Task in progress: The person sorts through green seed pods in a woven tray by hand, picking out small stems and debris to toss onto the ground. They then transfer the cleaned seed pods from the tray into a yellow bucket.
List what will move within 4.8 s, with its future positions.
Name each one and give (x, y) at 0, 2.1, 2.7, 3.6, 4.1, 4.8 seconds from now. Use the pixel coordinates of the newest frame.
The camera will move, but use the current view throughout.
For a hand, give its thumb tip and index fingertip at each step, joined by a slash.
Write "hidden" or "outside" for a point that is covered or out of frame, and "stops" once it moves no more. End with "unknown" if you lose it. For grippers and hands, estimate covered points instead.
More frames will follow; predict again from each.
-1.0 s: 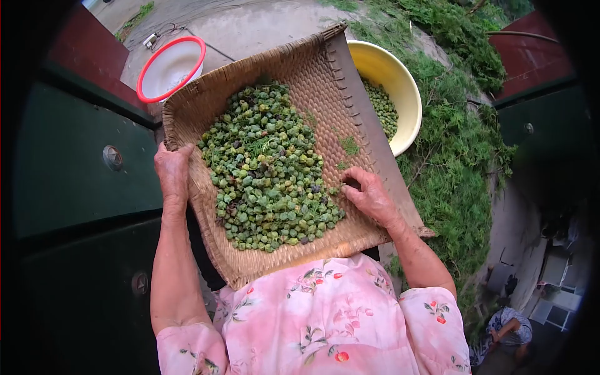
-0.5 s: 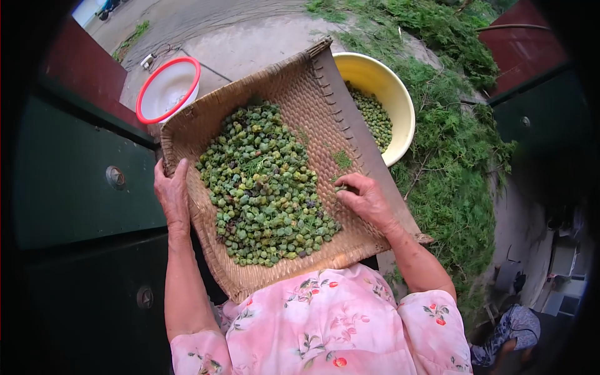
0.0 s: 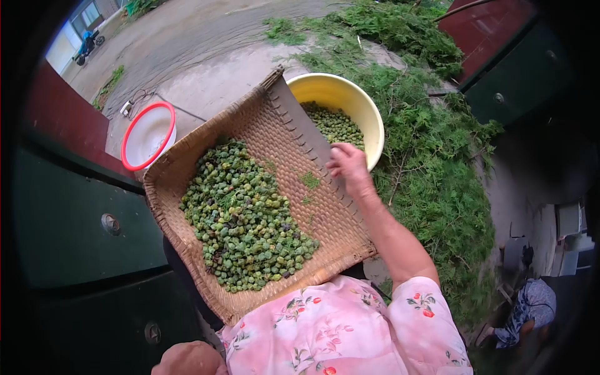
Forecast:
right hand: (331, 151)/(331, 146) (291, 189)/(287, 178) (296, 189)/(292, 183) (302, 186)/(301, 177) (303, 186)/(302, 176) (300, 192)/(292, 186)

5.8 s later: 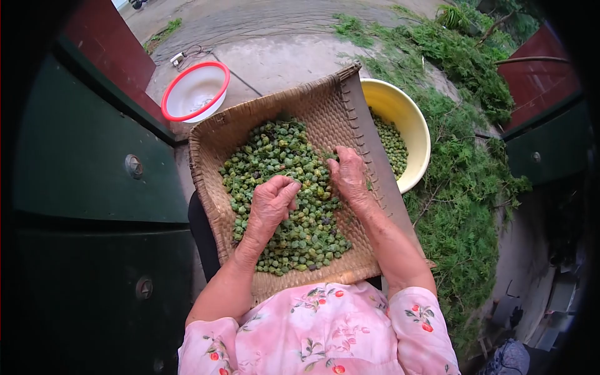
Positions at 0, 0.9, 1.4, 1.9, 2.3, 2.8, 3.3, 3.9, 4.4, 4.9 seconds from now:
handful of green seed pods: hidden hidden hidden (357, 200) (354, 205) (349, 211) (350, 211) (352, 210) (361, 196) (385, 175)
left hand: (297, 185)/(298, 189) (297, 184)/(298, 188) (297, 184)/(298, 188) (297, 184)/(298, 188) (298, 184)/(298, 188) (317, 202)/(317, 190) (330, 209)/(328, 205) (332, 207)/(327, 204) (334, 206)/(332, 202) (301, 186)/(302, 177)
right hand: (332, 160)/(336, 151) (342, 209)/(343, 196) (345, 201)/(344, 191) (354, 189)/(350, 183) (332, 203)/(337, 200) (337, 190)/(336, 193) (342, 188)/(339, 192) (343, 187)/(339, 191) (364, 174)/(355, 180) (399, 166)/(387, 165)

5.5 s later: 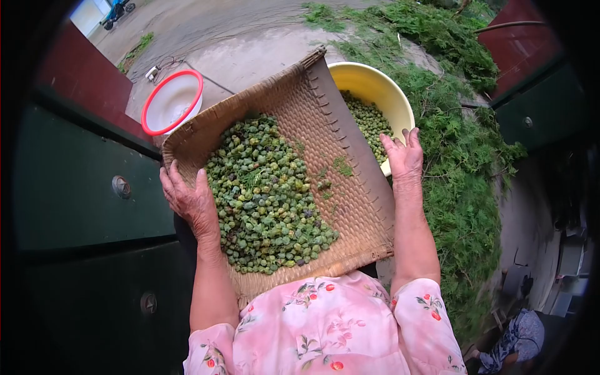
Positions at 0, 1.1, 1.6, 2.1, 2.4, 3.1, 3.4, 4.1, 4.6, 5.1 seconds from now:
left hand: (200, 172)/(174, 163) (204, 174)/(190, 165) unknown
right hand: (416, 128)/(401, 130) (339, 159)/(338, 152) (302, 190)/(306, 179) (314, 183)/(313, 172) (307, 189)/(307, 179) (314, 184)/(309, 174) (314, 179)/(312, 171) (317, 174)/(318, 170) (399, 129)/(382, 127) (313, 185)/(298, 173)

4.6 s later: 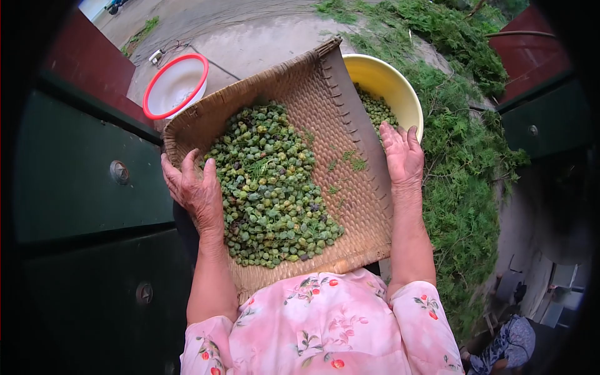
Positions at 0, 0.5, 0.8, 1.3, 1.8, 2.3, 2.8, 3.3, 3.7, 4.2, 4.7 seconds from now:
right hand: (413, 127)/(394, 123) (321, 178)/(306, 164) (340, 169)/(335, 157) (338, 173)/(334, 164) (324, 160)/(327, 158) (336, 149)/(335, 147) (342, 143)/(340, 142) (347, 148)/(345, 143) (342, 155)/(336, 148) (333, 175)/(327, 163) (328, 179)/(327, 169)

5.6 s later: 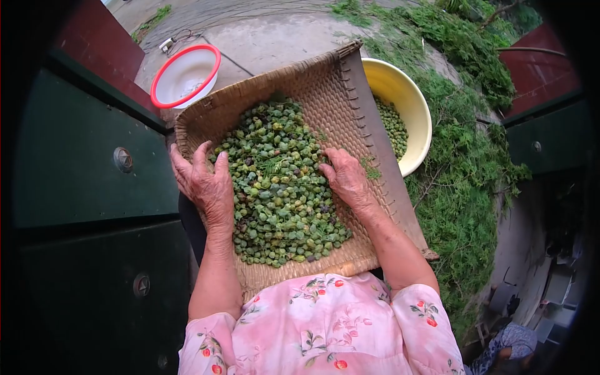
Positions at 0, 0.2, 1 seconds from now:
right hand: (323, 167)/(327, 153) (331, 160)/(333, 151) (368, 144)/(363, 147)

